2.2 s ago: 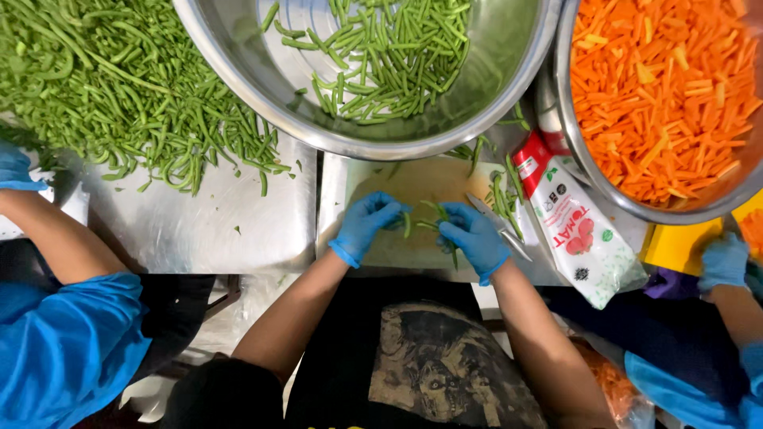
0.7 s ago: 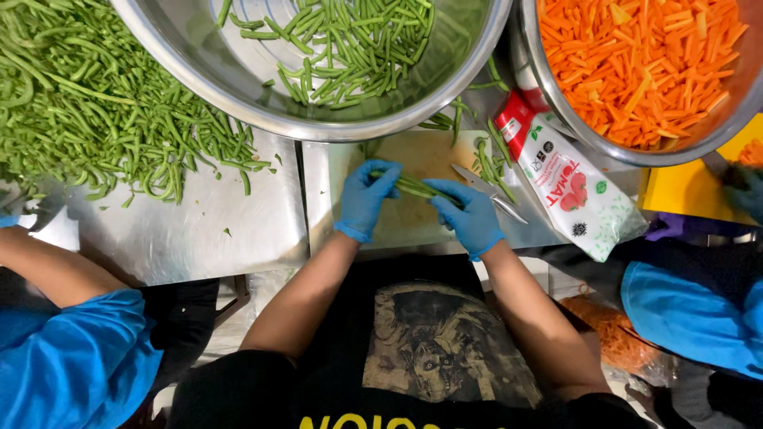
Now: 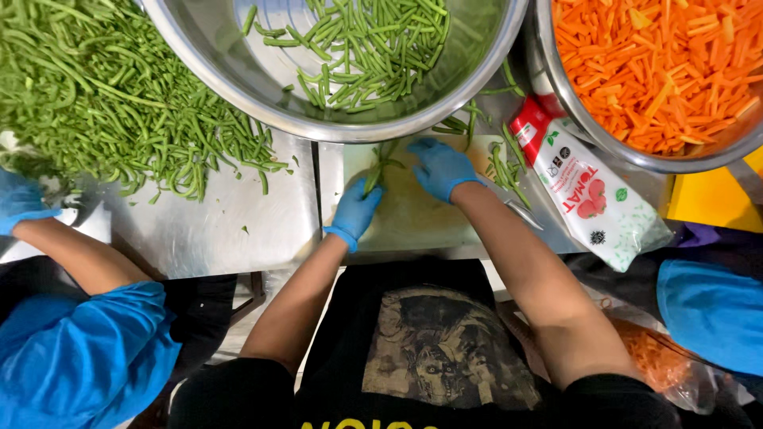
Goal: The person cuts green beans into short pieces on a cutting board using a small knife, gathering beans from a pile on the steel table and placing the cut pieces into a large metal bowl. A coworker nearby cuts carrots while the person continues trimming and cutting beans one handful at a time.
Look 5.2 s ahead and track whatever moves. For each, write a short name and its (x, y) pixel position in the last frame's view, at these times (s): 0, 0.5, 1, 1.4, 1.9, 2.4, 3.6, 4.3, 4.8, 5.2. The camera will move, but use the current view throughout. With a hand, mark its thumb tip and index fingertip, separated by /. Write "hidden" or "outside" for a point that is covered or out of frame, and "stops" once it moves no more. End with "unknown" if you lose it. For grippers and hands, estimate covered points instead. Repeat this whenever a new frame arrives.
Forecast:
small steel knife: (515, 209) (515, 209) (515, 209) (515, 209) (515, 209) (515, 209) (513, 200) (460, 199) (456, 167) (507, 175)
handful of green beans: (374, 176) (387, 152) (438, 159) (455, 187) (473, 186) (458, 188) (442, 180) (433, 182) (438, 187) (472, 196)
left hand: (389, 186)/(384, 173) (404, 156)/(387, 138) (461, 143)/(458, 145) (463, 169)/(473, 178) (468, 185)/(477, 180) (457, 179)/(471, 171) (438, 197)/(439, 164) (430, 189)/(428, 181) (436, 189)/(438, 165) (470, 208)/(456, 189)
right hand: (408, 166)/(399, 149) (434, 152)/(428, 139) (509, 172)/(509, 159) (505, 181)/(499, 177) (479, 185)/(487, 153) (465, 182)/(482, 142) (515, 215)/(518, 191) (463, 211)/(463, 196) (463, 184)/(464, 166) (509, 185)/(504, 163)

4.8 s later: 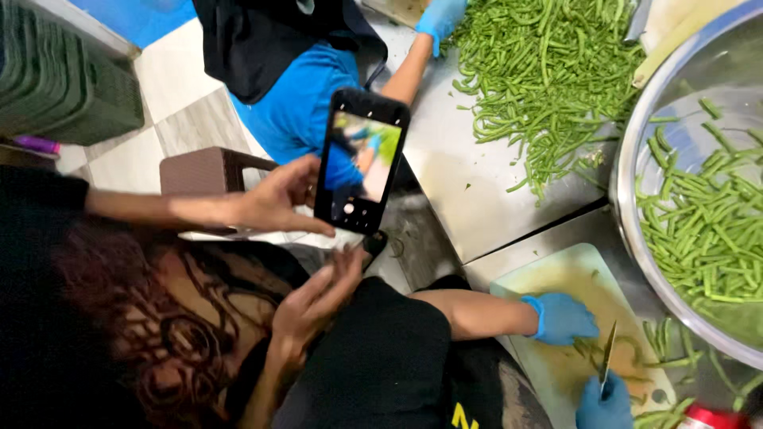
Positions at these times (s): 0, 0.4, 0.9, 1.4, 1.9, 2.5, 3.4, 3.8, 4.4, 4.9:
small steel knife: (607, 357) (632, 413) outside outside outside outside outside outside (646, 422) outside
handful of green beans: (585, 347) (593, 387) outside outside outside outside outside outside outside outside
left hand: (579, 345)/(606, 338) (575, 388)/(591, 366) outside/(610, 414) outside outside outside outside (646, 418)/(636, 412) outside outside
right hand: (589, 370)/(605, 364) (620, 424)/(638, 409) outside outside outside outside outside outside outside outside

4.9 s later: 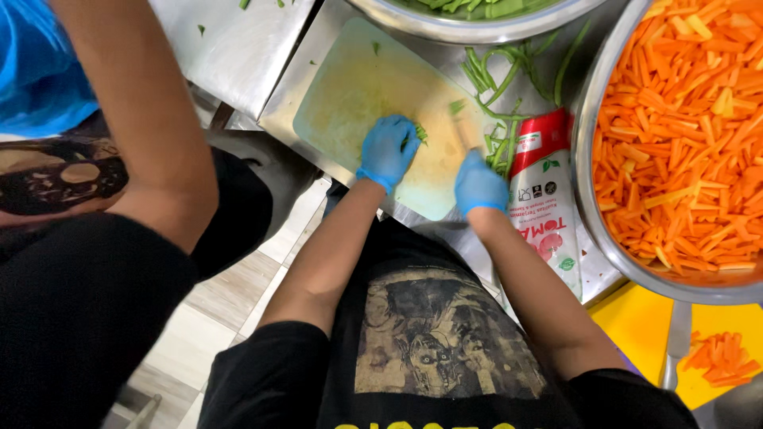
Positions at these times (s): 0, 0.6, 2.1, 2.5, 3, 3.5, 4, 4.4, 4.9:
small steel knife: (463, 133) (473, 146) (391, 168) (457, 156) (446, 141) (437, 136) (417, 100) (421, 91) (426, 81)
handful of green beans: (418, 133) (400, 145) (390, 136) (409, 130) (401, 127) hidden hidden hidden hidden
left hand: (423, 138)/(414, 132) (395, 163)/(388, 141) (365, 139)/(356, 122) (405, 137)/(403, 118) (398, 128)/(403, 116) outside (247, 91)/(256, 89) outside (250, 13)/outside
right hand: (464, 159)/(470, 155) (472, 177)/(479, 176) (408, 200)/(414, 186) (448, 181)/(453, 182) (435, 170)/(442, 172) (420, 147)/(429, 154) (411, 97)/(418, 89) (453, 47)/(463, 38) outside

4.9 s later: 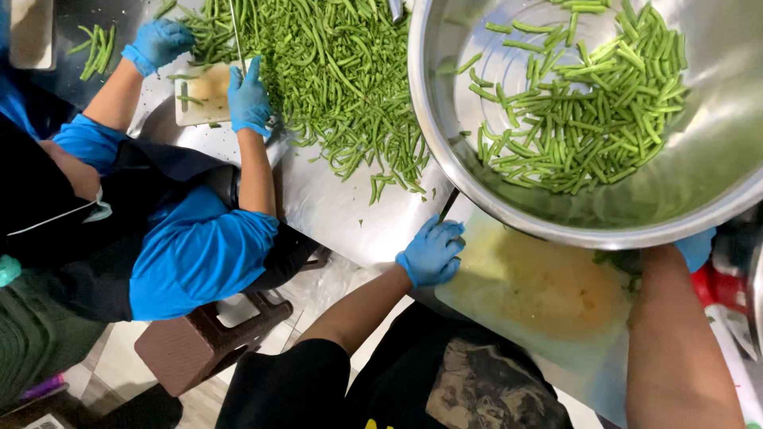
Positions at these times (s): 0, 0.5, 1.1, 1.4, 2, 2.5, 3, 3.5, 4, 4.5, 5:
small steel knife: (614, 300) (609, 283) (560, 316) (550, 304) (579, 328) (577, 329) (555, 300) (552, 339) (485, 305) (489, 336) (517, 306)
small bunch of green beans: hidden (627, 284) (518, 297) (522, 302) (551, 318) (548, 328) (532, 326) (515, 324) (519, 321) (520, 325) (533, 329)
left hand: (455, 261)/(460, 245) (452, 264)/(455, 248) (480, 292)/(488, 280) (492, 293)/(494, 290) (530, 316)/(530, 316) (545, 326)/(546, 322) (549, 326)/(556, 320) (517, 288)/(517, 280) (484, 332)/(485, 319) (482, 313)/(477, 308) (510, 338)/(512, 322)
right hand: (649, 188)/(666, 190) (589, 285)/(600, 295) (544, 332)/(557, 323) (547, 326)/(548, 311) (564, 338)/(576, 331) (559, 342)/(570, 334) (548, 337)/(554, 332) (540, 373)/(547, 371) (487, 336)/(492, 335) (496, 369)/(499, 369) (516, 341)/(523, 337)

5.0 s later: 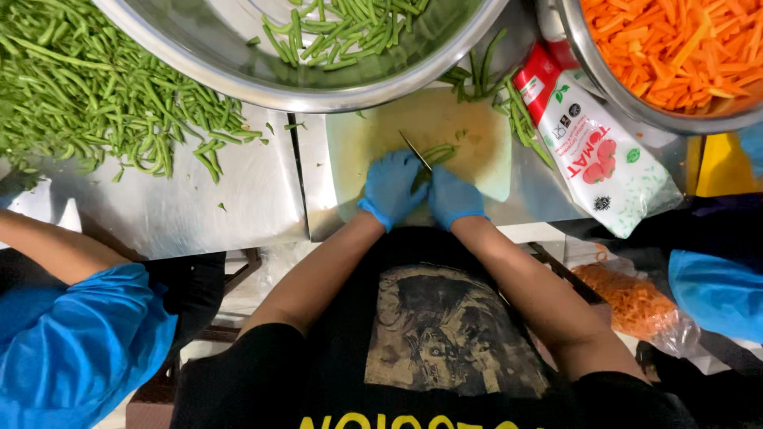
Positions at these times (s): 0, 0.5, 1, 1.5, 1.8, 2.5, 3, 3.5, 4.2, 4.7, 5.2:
small steel knife: (417, 153) (418, 157) (477, 183) (487, 170) (485, 129) (486, 79) (432, 156) (460, 172) (446, 175) (443, 169) (406, 173)
small bunch of green beans: (434, 158) (435, 155) (441, 161) (464, 161) hidden hidden hidden hidden hidden hidden hidden
small bunch of green beans: hidden hidden hidden hidden hidden hidden hidden (424, 184) (443, 161) (430, 165) (410, 171)
left hand: (422, 182)/(415, 166) (422, 170)/(418, 162) (426, 157)/(426, 143) (464, 170)/(460, 163) (444, 35)/outside (414, 90)/(414, 74) (395, 203)/(396, 193) (412, 203)/(409, 189) (436, 174)/(438, 160) (430, 175)/(428, 158) (398, 196)/(383, 163)
right hand: (434, 185)/(438, 178) (439, 189)/(439, 184) (484, 208)/(487, 202) (496, 195)/(499, 185) (490, 146)/(498, 134) (484, 89)/(501, 81) (445, 171)/(450, 155) (467, 197)/(472, 191) (461, 205)/(463, 199) (457, 197)/(460, 189) (427, 204)/(431, 195)

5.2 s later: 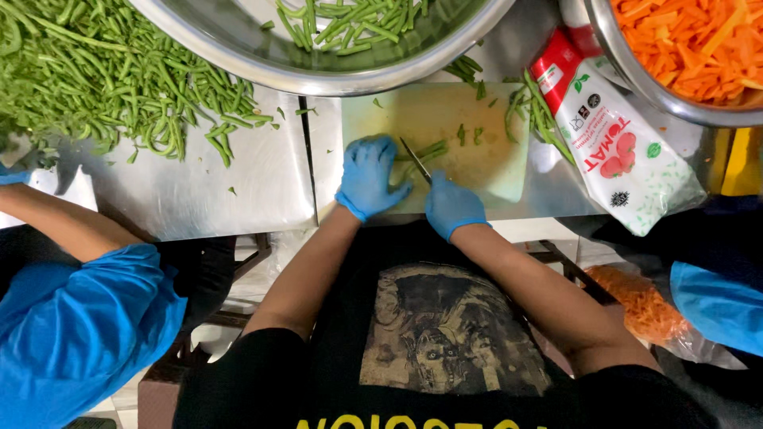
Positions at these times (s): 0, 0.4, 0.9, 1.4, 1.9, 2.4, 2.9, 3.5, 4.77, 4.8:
small steel knife: (416, 161) (412, 164) (419, 160) (405, 142) (465, 142) (532, 118) (532, 115) (542, 111) (479, 140) (487, 134)
small bunch of green beans: (420, 157) (422, 152) (421, 148) (423, 136) (430, 129) (462, 152) hidden hidden hidden hidden
left hand: (406, 183)/(392, 149) (406, 174)/(398, 151) (405, 167)/(399, 156) (406, 160)/(400, 151) (406, 133)/(393, 106) (456, 151)/(460, 140) (379, 120)/(375, 102) (228, 94)/(217, 81) (431, 151)/(434, 152) (429, 152)/(430, 151)
right hand: (436, 192)/(441, 183) (430, 192)/(433, 185) (439, 196)/(440, 181) (425, 172)/(427, 167) (468, 167)/(478, 158) (520, 131)/(535, 128) (521, 128)/(533, 130) (543, 129)/(557, 115) (458, 147)/(461, 149) (463, 143)/(471, 146)

